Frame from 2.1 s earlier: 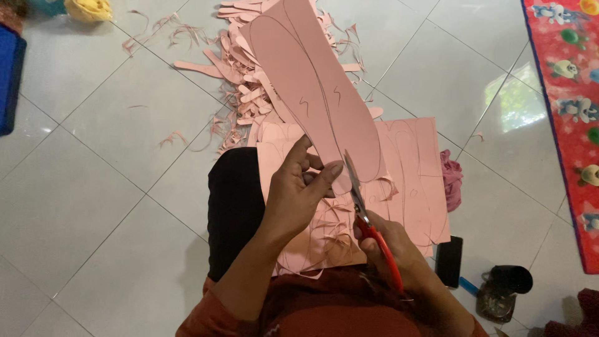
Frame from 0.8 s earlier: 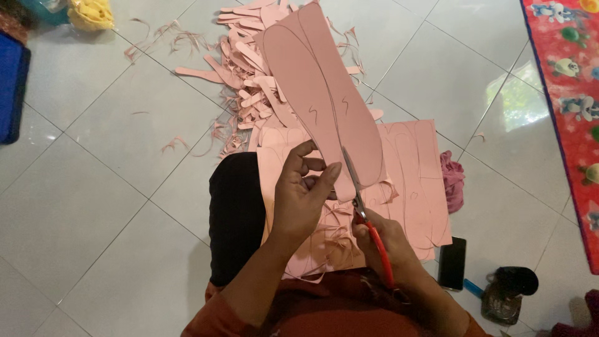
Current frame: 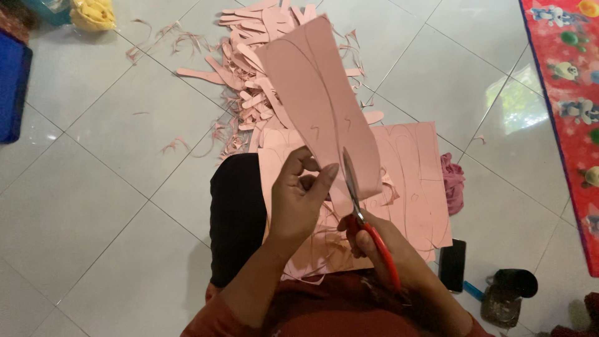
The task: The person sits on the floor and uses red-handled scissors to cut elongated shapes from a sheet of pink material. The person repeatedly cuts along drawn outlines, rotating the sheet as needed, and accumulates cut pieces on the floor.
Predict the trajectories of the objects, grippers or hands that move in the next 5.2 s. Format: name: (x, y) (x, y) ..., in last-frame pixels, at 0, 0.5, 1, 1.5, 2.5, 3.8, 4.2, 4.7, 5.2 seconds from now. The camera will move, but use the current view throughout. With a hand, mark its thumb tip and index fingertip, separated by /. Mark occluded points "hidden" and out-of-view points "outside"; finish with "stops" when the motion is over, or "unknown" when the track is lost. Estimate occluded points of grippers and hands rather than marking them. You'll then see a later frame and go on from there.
red-handled scissors: (358, 211) (362, 213) (364, 213) (362, 215) (360, 211) (354, 162) (351, 167) stops
elongated pink pattern piece: (314, 117) (322, 126) (319, 127) (320, 127) (315, 136) (325, 106) (324, 113) stops
left hand: (333, 170)/(327, 154) (342, 173)/(338, 164) (340, 175)/(336, 161) (341, 174)/(336, 160) (334, 166)/(331, 161) (326, 123)/(323, 108) (325, 129)/(321, 119) stops
right hand: (357, 229)/(344, 235) (354, 225)/(356, 232) (358, 233)/(353, 233) (356, 226)/(355, 231) (351, 225)/(347, 227) (360, 176)/(351, 189) (356, 178)/(355, 195) (352, 181)/(348, 201) (353, 182)/(348, 201)

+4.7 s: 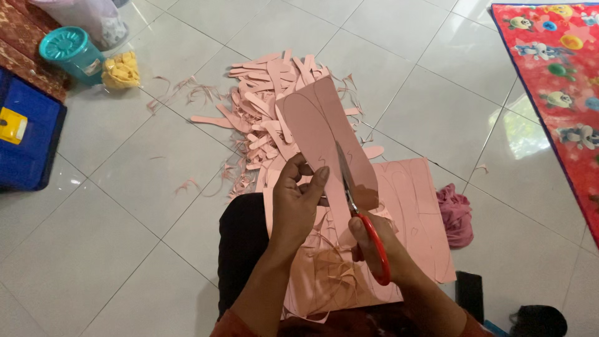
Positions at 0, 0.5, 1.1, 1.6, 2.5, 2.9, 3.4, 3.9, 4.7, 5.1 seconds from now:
red-handled scissors: (353, 205) (354, 207) (361, 198) (357, 201) (360, 189) (363, 188) (369, 189) (373, 190) stops
elongated pink pattern piece: (322, 154) (322, 155) (334, 165) (331, 172) (335, 175) (339, 184) (344, 195) (345, 203) (338, 210) (335, 212)
left hand: (325, 170)/(321, 157) (325, 172)/(320, 158) (332, 165)/(330, 158) (328, 169)/(327, 163) (331, 169)/(330, 159) (335, 176)/(334, 167) (341, 186)/(341, 171) (343, 190)/(344, 175) (339, 200)/(340, 185) (339, 201)/(340, 182)
right hand: (355, 216)/(353, 236) (355, 217)/(352, 236) (360, 208)/(362, 224) (356, 213)/(360, 232) (364, 197)/(359, 219) (364, 196)/(359, 217) (369, 198)/(361, 213) (372, 200)/(364, 215) (376, 198)/(361, 209) (377, 195)/(362, 207)

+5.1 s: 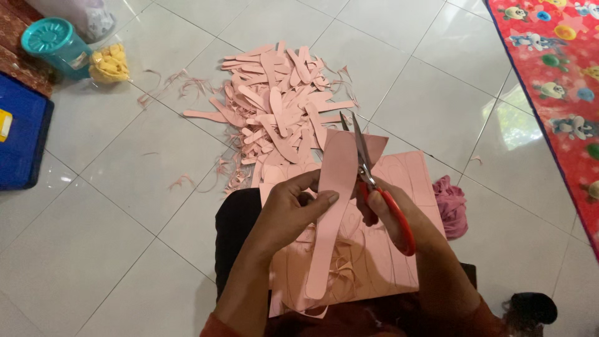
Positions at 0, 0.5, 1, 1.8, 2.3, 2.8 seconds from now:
red-handled scissors: (370, 180) (375, 180) (361, 180) (356, 174) (355, 186) (358, 192)
elongated pink pattern piece: (332, 206) (326, 208) (330, 206) (314, 203) (309, 214) (307, 221)
left hand: (335, 196)/(337, 177) (331, 197)/(334, 171) (337, 191)/(341, 174) (323, 187)/(331, 160) (314, 193)/(328, 163) (316, 204)/(329, 170)
right hand: (374, 189)/(358, 201) (377, 190)/(371, 212) (375, 180)/(354, 213) (362, 173)/(345, 196) (354, 199)/(343, 204) (358, 204)/(350, 214)

